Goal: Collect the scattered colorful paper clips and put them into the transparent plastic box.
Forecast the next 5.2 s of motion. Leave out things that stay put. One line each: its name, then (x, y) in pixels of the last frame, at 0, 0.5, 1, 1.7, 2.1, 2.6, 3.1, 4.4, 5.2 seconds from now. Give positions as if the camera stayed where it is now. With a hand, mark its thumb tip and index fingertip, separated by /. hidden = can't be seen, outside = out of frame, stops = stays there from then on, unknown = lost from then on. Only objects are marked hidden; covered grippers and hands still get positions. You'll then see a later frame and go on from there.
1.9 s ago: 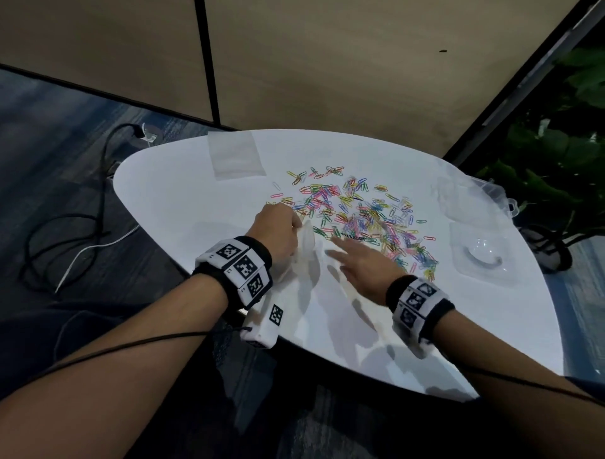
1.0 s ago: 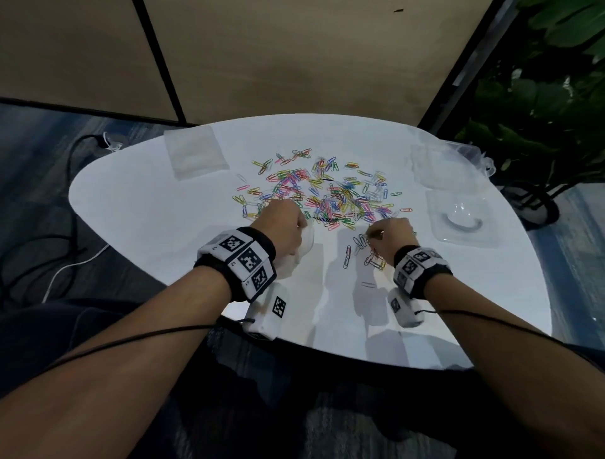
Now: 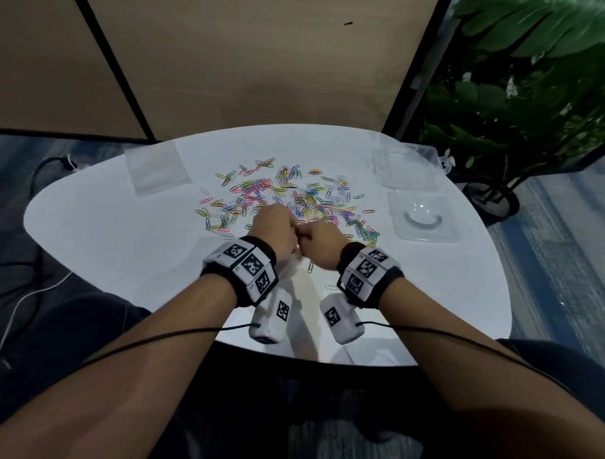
small clear plastic bag: (294, 259) (267, 253) (261, 259) (276, 258) (272, 262) (262, 255) (254, 256) (274, 243) (255, 250)
left hand: (289, 230)/(300, 233) (257, 223)/(263, 216) (252, 230)/(261, 225) (276, 231)/(285, 231) (275, 229)/(284, 230) (254, 227)/(262, 222) (242, 227)/(252, 223) (263, 220)/(272, 215) (242, 227)/(248, 233)
right hand: (304, 237)/(290, 246) (349, 265)/(366, 238) (343, 241)/(336, 248) (296, 226)/(294, 223) (293, 238)/(280, 237) (312, 276)/(335, 249) (322, 230)/(314, 224) (308, 215)/(291, 215) (342, 233)/(331, 235)

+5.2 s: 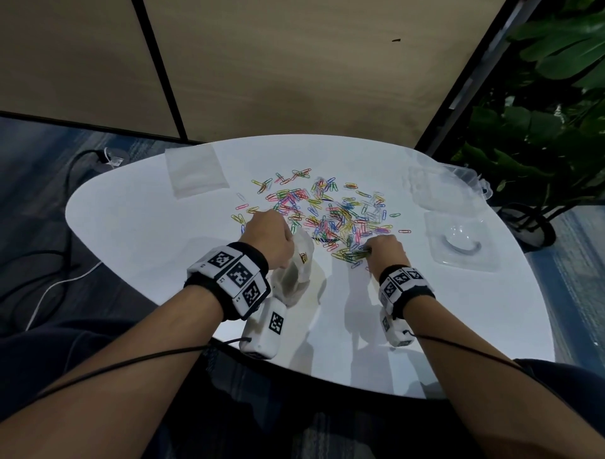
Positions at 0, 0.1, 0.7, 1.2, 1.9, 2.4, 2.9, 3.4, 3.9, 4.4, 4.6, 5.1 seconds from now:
small clear plastic bag: (297, 265) (298, 264) (309, 275) (300, 273) (263, 254) (271, 256) (283, 248) (278, 264) (279, 252) (276, 252) (276, 255) (272, 260)
left hand: (286, 240)/(291, 246) (290, 241)/(295, 246) (313, 242)/(320, 248) (298, 230)/(306, 234) (252, 226)/(261, 229) (265, 229)/(271, 231) (275, 231)/(282, 232) (277, 231)/(290, 241) (269, 228)/(279, 226) (266, 229)/(274, 227) (267, 231)/(275, 230) (269, 231)/(279, 233)
right hand: (378, 252)/(365, 252) (378, 252)/(370, 254) (327, 244)/(324, 243) (324, 243)/(306, 244) (337, 255)/(344, 223) (346, 237)/(342, 240) (310, 209)/(305, 211) (298, 245)/(284, 247) (358, 277)/(373, 256) (342, 245)/(335, 239) (344, 245)/(350, 253) (293, 239)/(290, 239)

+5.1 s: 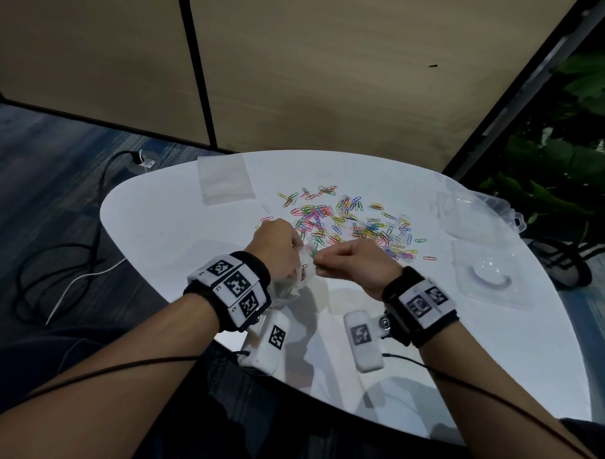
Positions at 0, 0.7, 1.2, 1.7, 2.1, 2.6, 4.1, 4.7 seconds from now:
small clear plastic bag: (295, 276) (281, 269) (263, 266) (267, 269) (283, 265) (271, 264) (248, 258) (231, 270)
left hand: (295, 248)/(304, 250) (274, 241)/(285, 241) (253, 236)/(262, 238) (259, 242)/(270, 243) (274, 246)/(282, 246) (263, 240)/(274, 238) (233, 232)/(247, 230) (222, 232)/(241, 235)
right hand: (319, 257)/(316, 258) (367, 282)/(390, 261) (318, 264)/(344, 230) (349, 258)/(349, 261) (325, 236)/(320, 234) (290, 238)/(280, 233) (313, 232)/(312, 227) (253, 244)/(234, 243)

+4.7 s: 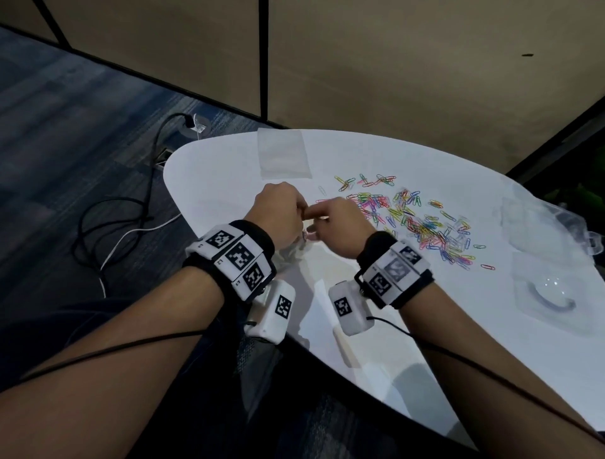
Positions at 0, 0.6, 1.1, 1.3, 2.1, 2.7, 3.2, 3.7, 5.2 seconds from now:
small clear plastic bag: (295, 249) (285, 224) (296, 231) (300, 230) (297, 242) (291, 231) (303, 237) (313, 236) (308, 235)
left hand: (292, 209)/(309, 214) (271, 196)/(284, 195) (286, 203)/(298, 203) (289, 204)/(301, 205) (291, 211)/(305, 213) (277, 202)/(293, 201) (289, 215)/(305, 212) (302, 216)/(315, 219) (296, 211)/(310, 208)
right hand: (319, 225)/(299, 222) (316, 218)/(315, 206) (356, 232)/(351, 238) (366, 217)/(365, 216) (306, 217)/(298, 224) (311, 229)/(312, 213) (373, 274)/(353, 236) (385, 238)/(383, 235) (363, 218)/(369, 200)

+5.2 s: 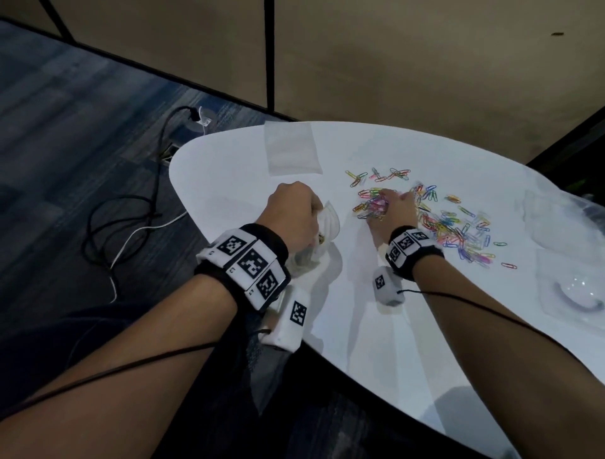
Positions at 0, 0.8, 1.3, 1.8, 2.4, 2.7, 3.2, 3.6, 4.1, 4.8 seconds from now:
small clear plastic bag: (320, 237) (324, 239) (311, 254) (321, 239) (334, 240) (355, 241) (406, 273) (406, 274) (387, 237) (407, 251)
left hand: (307, 211)/(320, 208) (313, 214)/(326, 211) (311, 216)/(323, 221) (309, 211)/(323, 211) (325, 213)/(337, 211) (346, 216)/(359, 215) (414, 240)/(425, 239) (415, 238)/(426, 246) (383, 210)/(390, 212) (403, 230)/(409, 226)
right hand: (375, 215)/(382, 196) (405, 205)/(403, 206) (327, 230)/(321, 228) (359, 214)/(349, 199) (409, 251)/(403, 249) (441, 247)/(434, 246) (426, 255)/(432, 253) (440, 249)/(418, 243) (423, 271)/(410, 243) (492, 267)/(480, 270)

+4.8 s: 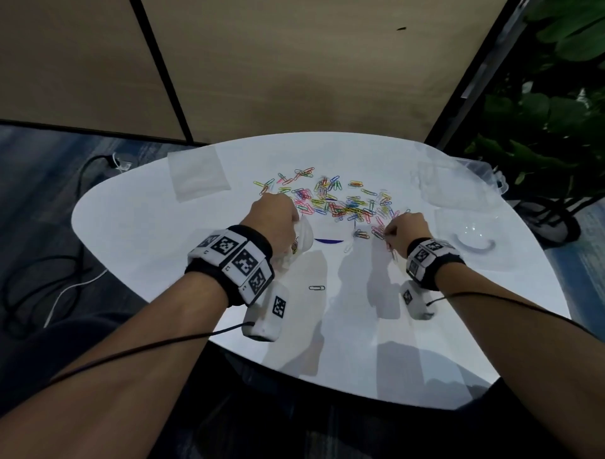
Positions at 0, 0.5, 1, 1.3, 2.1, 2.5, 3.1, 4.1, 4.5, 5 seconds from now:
left hand: (287, 223)/(297, 218) (300, 224)/(309, 220) (280, 217)/(289, 211) (274, 220)/(284, 213) (292, 221)/(299, 222) (299, 224)/(303, 222) (293, 218)/(296, 217) (287, 218)/(297, 214) stops
right hand: (394, 236)/(386, 242) (322, 230)/(322, 228) (324, 263)/(306, 251) (337, 295)/(328, 262) (392, 238)/(385, 246) (334, 209)/(331, 209) (393, 254)/(404, 231) (369, 220)/(362, 222) (366, 207)/(367, 209) (314, 220)/(302, 217)

